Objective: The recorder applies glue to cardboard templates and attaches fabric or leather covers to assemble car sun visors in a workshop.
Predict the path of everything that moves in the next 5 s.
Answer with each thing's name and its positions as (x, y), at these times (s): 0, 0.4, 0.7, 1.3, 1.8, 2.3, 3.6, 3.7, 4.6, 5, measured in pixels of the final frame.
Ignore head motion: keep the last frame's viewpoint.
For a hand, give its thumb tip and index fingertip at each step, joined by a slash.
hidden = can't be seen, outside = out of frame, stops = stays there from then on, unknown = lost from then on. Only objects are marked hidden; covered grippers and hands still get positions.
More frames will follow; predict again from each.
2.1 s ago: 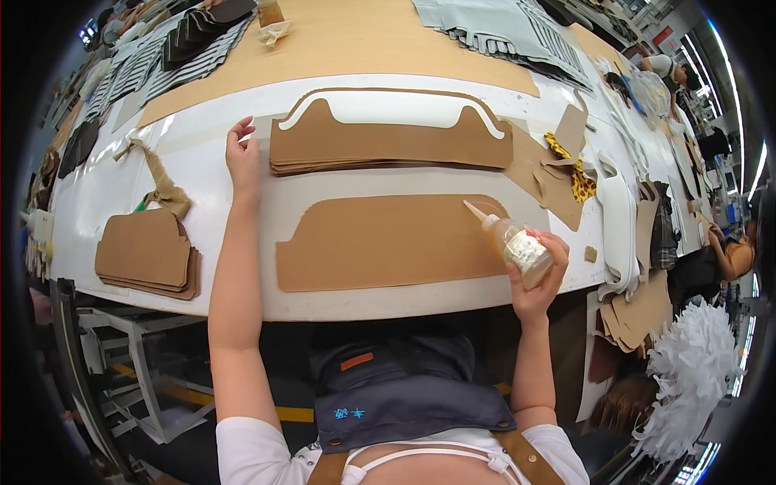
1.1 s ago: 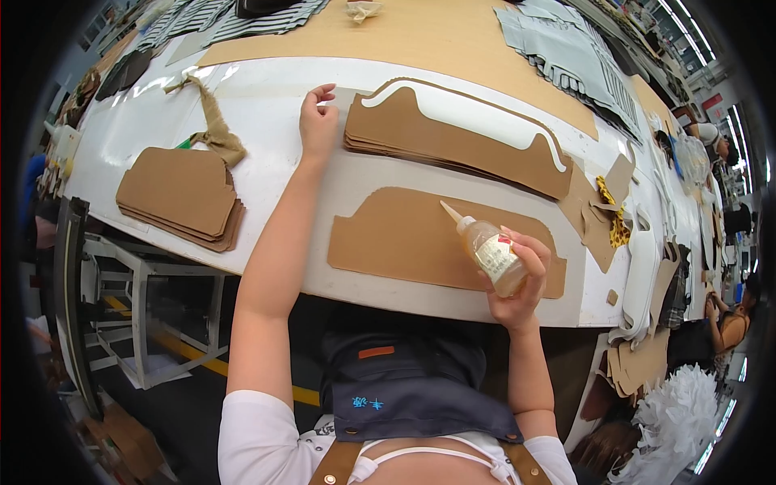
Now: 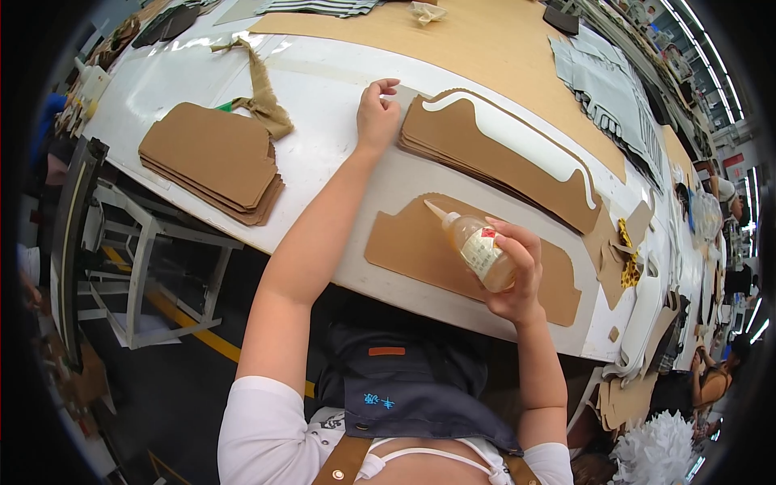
glue squeeze bottle: (479, 250) (474, 253) (465, 263) (448, 260) (617, 267) (599, 302) (605, 306) stops
white curved cover piece: (645, 318) (645, 318) (645, 318) (645, 318) (645, 318) (645, 318) (652, 307) (660, 316) (499, 321) (512, 262)
left hand: (390, 103)/(396, 82) (391, 104)/(395, 83) (391, 102)/(397, 81) (393, 103)/(397, 83) (380, 103)/(388, 80) (367, 101)/(373, 79) (370, 91)/(375, 68) (429, 105)/(438, 85) (440, 271)/(463, 264) (442, 231)/(477, 236)
right hand: (468, 267)/(496, 237) (463, 271)/(491, 238) (454, 284)/(484, 248) (433, 282)/(466, 242) (628, 291)/(622, 271) (594, 312)/(607, 312) (654, 304)/(653, 309) (675, 281)/(677, 280) (516, 304)/(519, 296) (534, 267)/(531, 260)

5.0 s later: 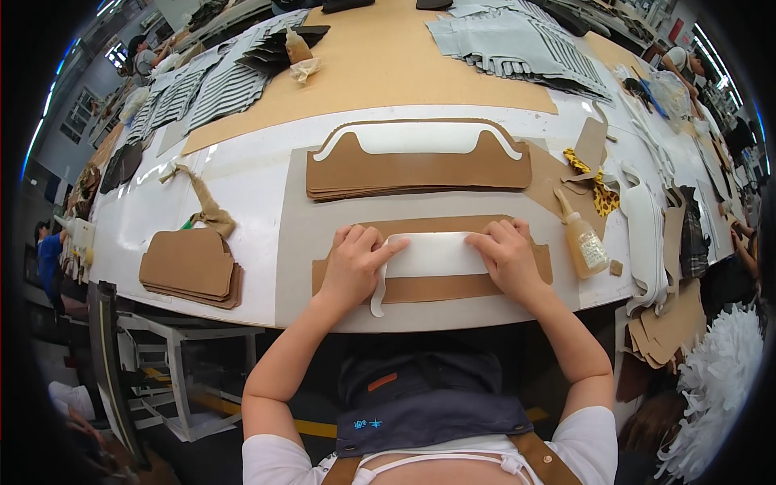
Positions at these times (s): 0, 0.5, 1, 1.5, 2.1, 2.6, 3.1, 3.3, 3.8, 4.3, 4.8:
white curved cover piece: (433, 255) (433, 240) (433, 239) (434, 241) (443, 239) (443, 239) (447, 239) (432, 239) stops
left hand: (376, 253)/(407, 243) (379, 243)/(406, 233) (376, 244)/(406, 232) (379, 240)/(404, 232) (377, 240)/(404, 231) (376, 244)/(402, 231) (410, 253)/(447, 219) (482, 254)/(512, 229) (489, 254)/(519, 240) (491, 256)/(525, 247) (501, 260)/(526, 246)
right hand: (483, 245)/(473, 241) (488, 235)/(472, 229) (487, 235)/(472, 229) (488, 236)/(474, 230) (508, 227)/(508, 227) (508, 227)/(509, 225) (534, 241)/(539, 224) (533, 245)/(540, 229) (534, 253)/(542, 239) (534, 256)/(544, 237) (538, 268)/(540, 253)

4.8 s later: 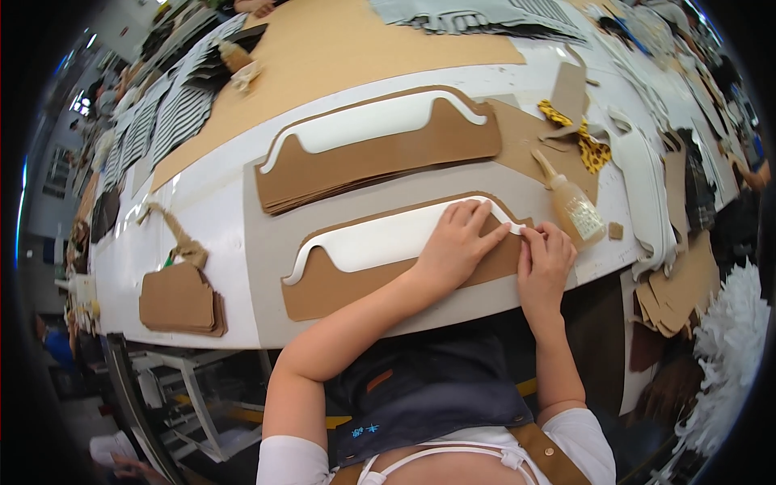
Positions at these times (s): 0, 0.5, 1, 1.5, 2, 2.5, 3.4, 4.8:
white curved cover piece: (394, 238) (417, 224) (407, 227) (421, 224) (422, 227) (423, 229) (412, 230) (405, 237)
left hand: (481, 242)/(508, 223) (454, 273)/(427, 216) (308, 268)/(290, 262) (304, 264)/(297, 264) (307, 267)/(300, 263) (301, 274)/(288, 254) (305, 302)/(304, 286) (357, 278)/(334, 245)
right hand: (525, 244)/(525, 227) (532, 245)/(526, 228) (476, 236)/(464, 221) (356, 272)/(336, 253) (352, 272)/(331, 255) (346, 262)/(320, 252) (346, 286)/(315, 276) (475, 241)/(468, 216)

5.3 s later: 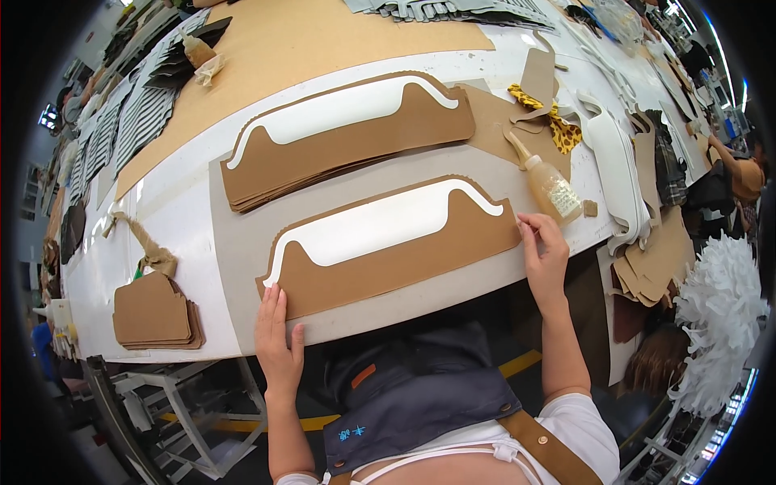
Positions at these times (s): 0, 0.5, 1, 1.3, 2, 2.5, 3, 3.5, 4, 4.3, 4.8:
glue squeeze bottle: (553, 192) (553, 192) (553, 192) (553, 192) (553, 192) (553, 192) (553, 192) (559, 187) (576, 228) (565, 249) (564, 250)
long brown panel: (386, 245) (384, 245) (379, 245) (382, 242) (384, 237) (347, 168) (341, 128) stops
white curved cover piece: (377, 226) (375, 226) (372, 225) (379, 223) (376, 223) (340, 149) (329, 111) stops
left hand: (300, 321)/(282, 290) (291, 317)/(275, 291) (291, 319)/(275, 292) (297, 317)/(280, 289) (291, 243)/(272, 217) (251, 163)/(247, 163) (241, 155)/(228, 141) (215, 190)/(210, 178) (206, 194)/(207, 182) stops
right hand: (523, 226)/(518, 217) (517, 210)/(516, 209) (509, 205)/(517, 209) (517, 202)/(523, 208) (543, 219)/(543, 210) (497, 142)/(495, 140) (526, 142)/(538, 118) (562, 189)/(590, 178) (594, 239)/(615, 209) (569, 259)/(605, 233) (560, 258)/(599, 235)

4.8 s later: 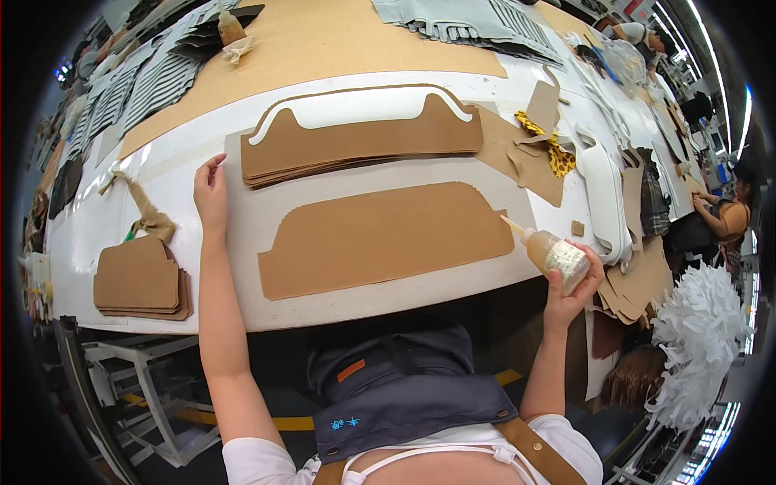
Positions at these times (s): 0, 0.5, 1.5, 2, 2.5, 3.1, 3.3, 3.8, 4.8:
glue squeeze bottle: (555, 258) (549, 261) (520, 235) (502, 230) (460, 234) (395, 242) (373, 245) (330, 250) (305, 265)
left hand: (218, 168)/(221, 156) (218, 168)/(221, 156) (219, 168)/(223, 157) (220, 169)/(224, 157) (222, 168)/(226, 156) (225, 166)/(229, 154) (226, 165)/(231, 154) (229, 164)/(233, 152) (233, 162)/(237, 152)
right hand: (551, 267)/(588, 249) (542, 272)/(581, 253) (514, 250)/(553, 227) (495, 245)/(535, 220) (457, 254)/(494, 221) (405, 258)/(429, 229) (391, 261)/(409, 230) (359, 264)/(362, 231) (340, 278)/(334, 238)

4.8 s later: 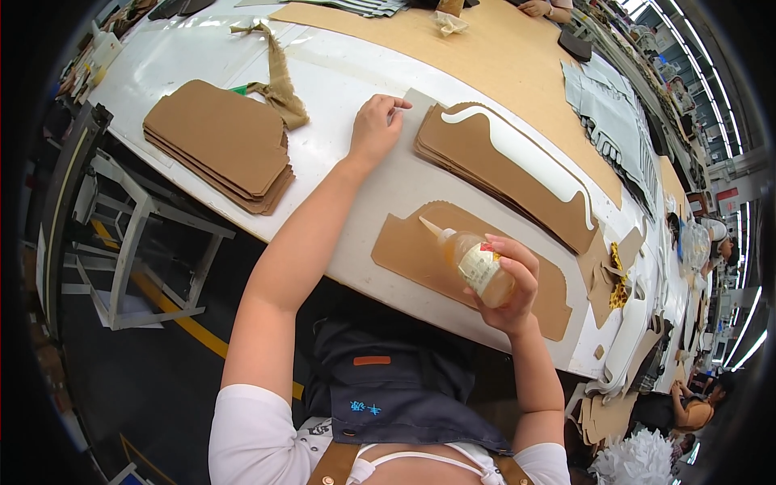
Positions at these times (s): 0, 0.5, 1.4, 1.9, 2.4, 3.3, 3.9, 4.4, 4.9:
glue squeeze bottle: (478, 267) (458, 273) (597, 323) stops
white curved cover piece: (628, 338) (628, 338) (628, 338) (628, 338) (635, 332) (497, 314) (501, 260) stops
left hand: (399, 112)/(407, 107) (397, 112)/(406, 106) (378, 107)/(388, 101) (373, 105)/(381, 98) (371, 94)/(378, 84) (448, 312)/(457, 270) (450, 230)/(481, 231) stops
right hand: (459, 286)/(500, 259) (440, 297)/(484, 265) (594, 330)/(599, 335) (610, 357)/(621, 362) (617, 351)/(626, 354) (537, 331)/(538, 309) (535, 272)/(530, 264) stops

